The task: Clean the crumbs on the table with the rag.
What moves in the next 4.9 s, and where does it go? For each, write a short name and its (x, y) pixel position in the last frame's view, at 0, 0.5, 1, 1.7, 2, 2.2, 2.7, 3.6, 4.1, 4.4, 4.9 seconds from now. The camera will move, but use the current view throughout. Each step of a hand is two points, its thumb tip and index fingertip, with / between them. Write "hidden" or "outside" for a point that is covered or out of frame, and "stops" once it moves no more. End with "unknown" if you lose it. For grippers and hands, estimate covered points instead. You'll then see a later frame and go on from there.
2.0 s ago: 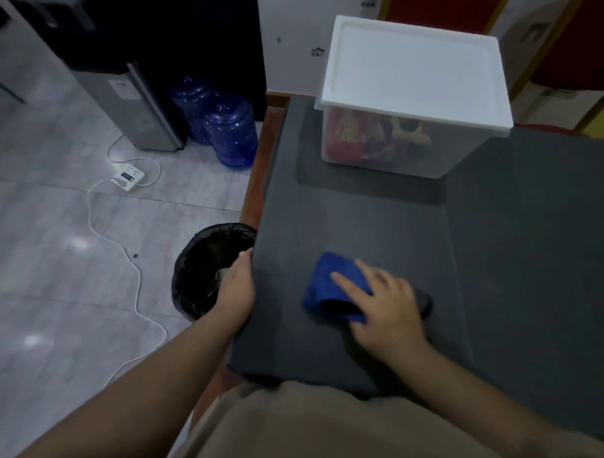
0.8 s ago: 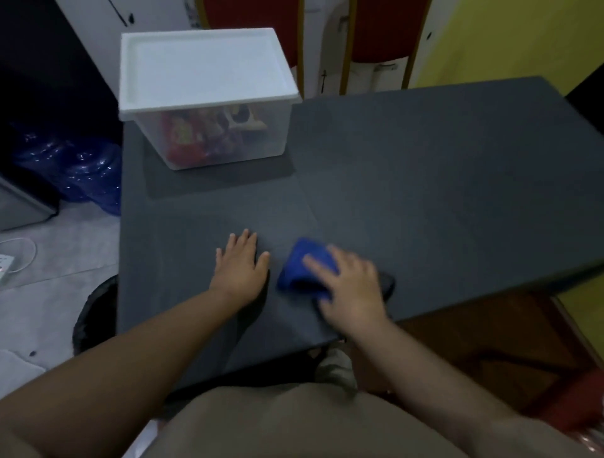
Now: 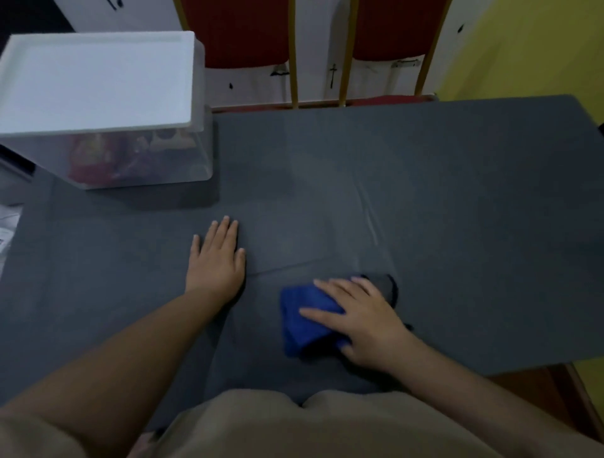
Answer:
blue and gray rag: (327, 315) (349, 204) (375, 223) (441, 257) (382, 170) (327, 233) (382, 112) (271, 137) (391, 165) (262, 229) (393, 219)
left hand: (238, 245)/(231, 218) (233, 245)/(223, 221) (203, 246)/(194, 218) (251, 233)/(230, 203) (267, 219)/(234, 198) (268, 217)/(234, 199) (268, 222)/(236, 208) (262, 228)/(237, 216) (243, 260)/(221, 240) (224, 256)/(209, 225) (222, 259)/(206, 226)
right hand: (341, 341)/(307, 304) (338, 219)/(337, 186) (370, 235)/(363, 200) (432, 268)/(437, 236) (368, 181)/(376, 151) (334, 259)/(310, 225) (370, 118)/(376, 92) (267, 147)/(253, 117) (384, 172)/(388, 146) (261, 249)/(248, 217) (381, 223)/(394, 194)

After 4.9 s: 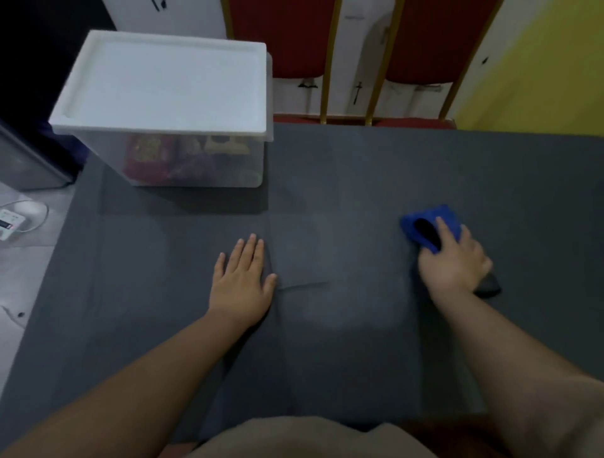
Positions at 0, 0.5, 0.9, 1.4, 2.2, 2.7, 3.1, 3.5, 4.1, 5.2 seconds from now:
blue and gray rag: (440, 242) (337, 273) (325, 242) (330, 249) (407, 269) (447, 269) (449, 267) (448, 266) (333, 257) (206, 168)
clear plastic box with white lid: (172, 108) (172, 108) (188, 116) (194, 118) (322, 116) (394, 123) (385, 128) (382, 129) (391, 143) (391, 143)
left hand: (272, 268)/(257, 233) (173, 212)/(158, 196) (76, 100)/(99, 115) (103, 119)/(105, 121) (265, 123)/(257, 125) (377, 126)/(354, 131) (376, 128)/(353, 134) (372, 126)/(353, 133) (239, 200)/(222, 194) (90, 208)/(77, 186)
right hand: (427, 245)/(442, 218) (339, 303)/(324, 260) (317, 268)/(310, 227) (327, 288)/(315, 239) (405, 305)/(398, 259) (440, 303)/(437, 254) (444, 291)/(437, 251) (442, 293)/(437, 251) (331, 288)/(319, 248) (196, 184)/(195, 151)

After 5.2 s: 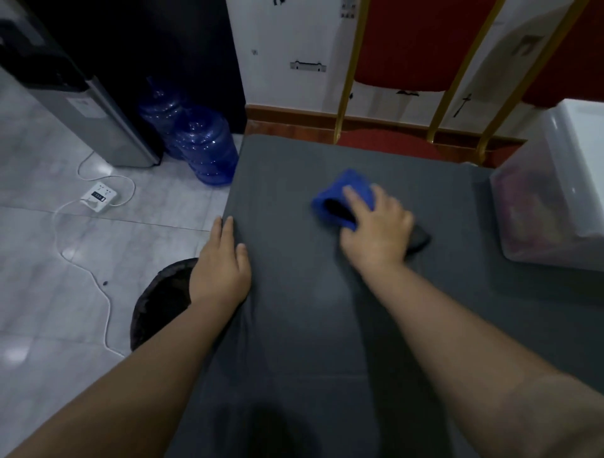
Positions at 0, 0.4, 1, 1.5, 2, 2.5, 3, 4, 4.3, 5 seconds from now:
blue and gray rag: (359, 211) (426, 263) (360, 295) (316, 177) (398, 162) (303, 253) (329, 227) (493, 427) outside outside
left hand: (240, 243)/(227, 215) (232, 245)/(224, 215) (232, 247)/(221, 217) (231, 245)/(219, 213) (233, 243)/(221, 212) (229, 239)/(214, 210) (201, 241)/(200, 217) (448, 326)/(437, 293) (503, 343)/(482, 303) outside/(583, 330)
right hand: (346, 227)/(348, 189) (421, 282)/(422, 241) (366, 323)/(348, 277) (310, 193)/(306, 157) (387, 169)/(398, 138) (308, 275)/(288, 244) (321, 248)/(320, 210) outside/(481, 402) outside outside

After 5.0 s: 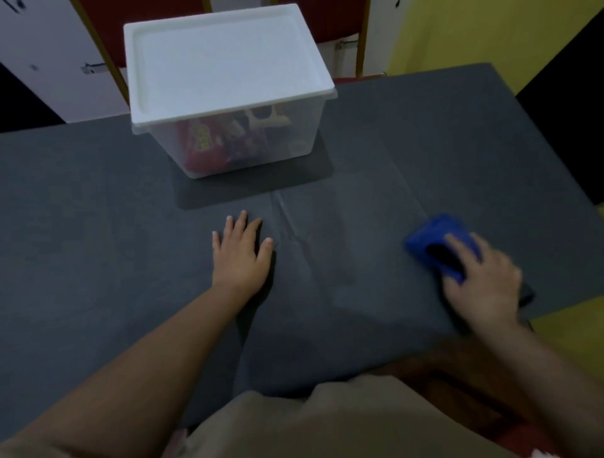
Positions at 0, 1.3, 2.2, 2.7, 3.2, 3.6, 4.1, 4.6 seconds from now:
blue and gray rag: (455, 255) (454, 278) (500, 210) (376, 192) (386, 154) (409, 204) (408, 196) (507, 123)
left hand: (266, 235)/(256, 213) (380, 223)/(368, 203) (355, 212)/(337, 185) (336, 198)/(320, 170) (330, 196)/(308, 169) (330, 193)/(310, 170) (398, 178)/(380, 156) (425, 175)/(393, 155)
right hand: (446, 271)/(450, 236) (462, 310)/(438, 269) (506, 233)/(482, 200) (378, 211)/(361, 188) (378, 171)/(375, 139) (417, 226)/(394, 199) (404, 223)/(386, 195) (495, 132)/(501, 106)

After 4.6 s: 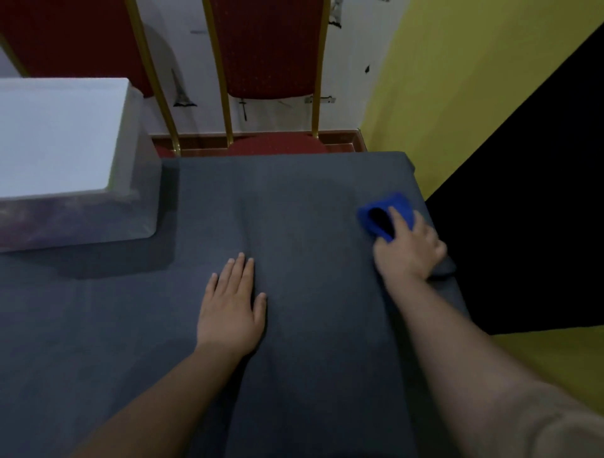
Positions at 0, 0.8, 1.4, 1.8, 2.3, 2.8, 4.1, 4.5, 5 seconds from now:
blue and gray rag: (396, 229) (357, 157) (343, 174) (203, 217) (272, 190) (388, 256) (132, 403) (233, 387) (66, 403)
left hand: (261, 290)/(247, 253) (260, 295)/(244, 269) (260, 295)/(244, 269) (256, 293)/(247, 275) (249, 285)/(221, 249) (177, 358)/(147, 322) outside outside outside
right hand: (382, 237)/(394, 208) (349, 169)/(352, 143) (338, 184)/(335, 158) (202, 235)/(178, 211) (263, 205)/(254, 174) (390, 280)/(376, 245) outside/(117, 402) (219, 403)/(233, 351) (36, 417)/(71, 357)

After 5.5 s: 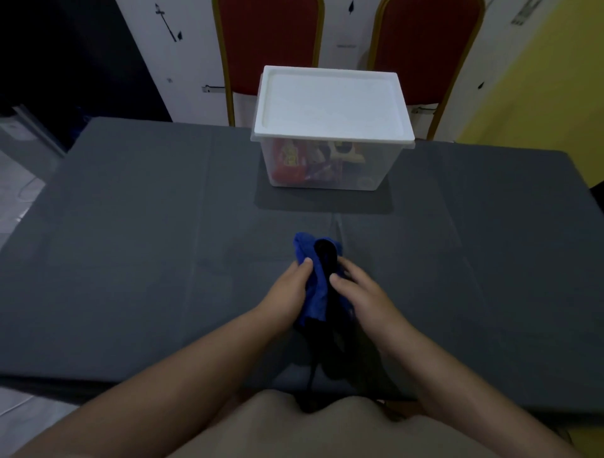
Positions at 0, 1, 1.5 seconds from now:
blue and gray rag: (319, 280) (331, 309) (330, 315)
left hand: (311, 257)/(325, 252) (295, 285)/(289, 272) (319, 298)/(310, 252)
right hand: (322, 276)/(323, 254) (362, 289)/(361, 277) (344, 288)/(353, 246)

